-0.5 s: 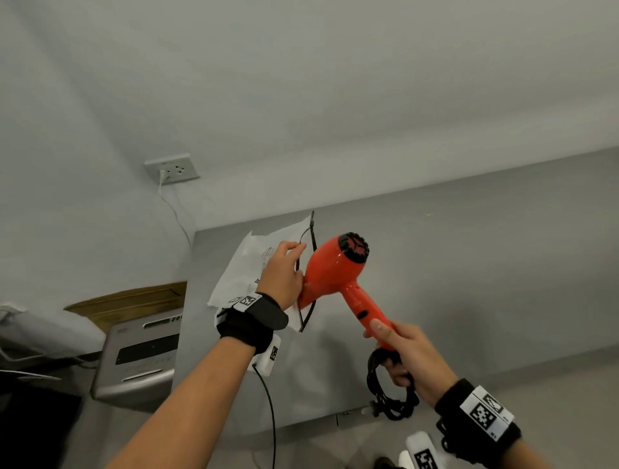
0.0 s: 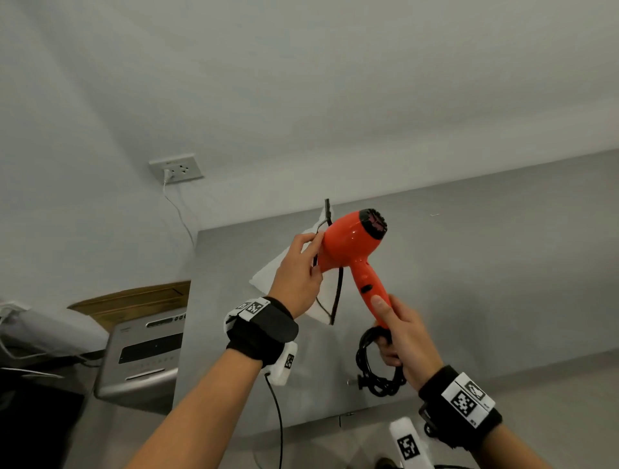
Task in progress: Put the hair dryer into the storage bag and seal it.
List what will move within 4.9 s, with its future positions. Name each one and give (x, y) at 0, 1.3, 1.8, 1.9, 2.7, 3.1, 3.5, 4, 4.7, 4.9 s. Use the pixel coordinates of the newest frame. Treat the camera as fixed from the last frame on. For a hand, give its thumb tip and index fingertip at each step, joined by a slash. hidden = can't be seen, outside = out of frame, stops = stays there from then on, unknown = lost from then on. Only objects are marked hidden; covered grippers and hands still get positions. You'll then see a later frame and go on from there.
red hair dryer with black cord: (354, 250) (338, 254) (358, 290) (363, 291) (320, 304) (332, 322) (321, 330) (329, 329) (334, 317) (334, 320)
translucent zip storage bag: (300, 271) (336, 266) (355, 298) (361, 308) (322, 291) (334, 303) (328, 312) (331, 313) (339, 300) (328, 308)
left hand: (315, 267)/(324, 231) (362, 335)/(369, 313) (334, 277)/(361, 232) (338, 272)/(374, 223) (267, 261)/(269, 259) (265, 269)/(270, 270) (281, 270)/(284, 271) (277, 270)/(281, 273) (266, 266)/(274, 268) (271, 267)/(277, 270)
right hand: (374, 299)/(368, 301) (384, 286)/(381, 291) (366, 293)/(363, 292) (367, 295)/(364, 294) (377, 263)/(379, 270) (387, 251)/(391, 258) (294, 269)/(292, 269) (314, 266)/(320, 273) (409, 267)/(410, 260) (343, 320)/(338, 278)

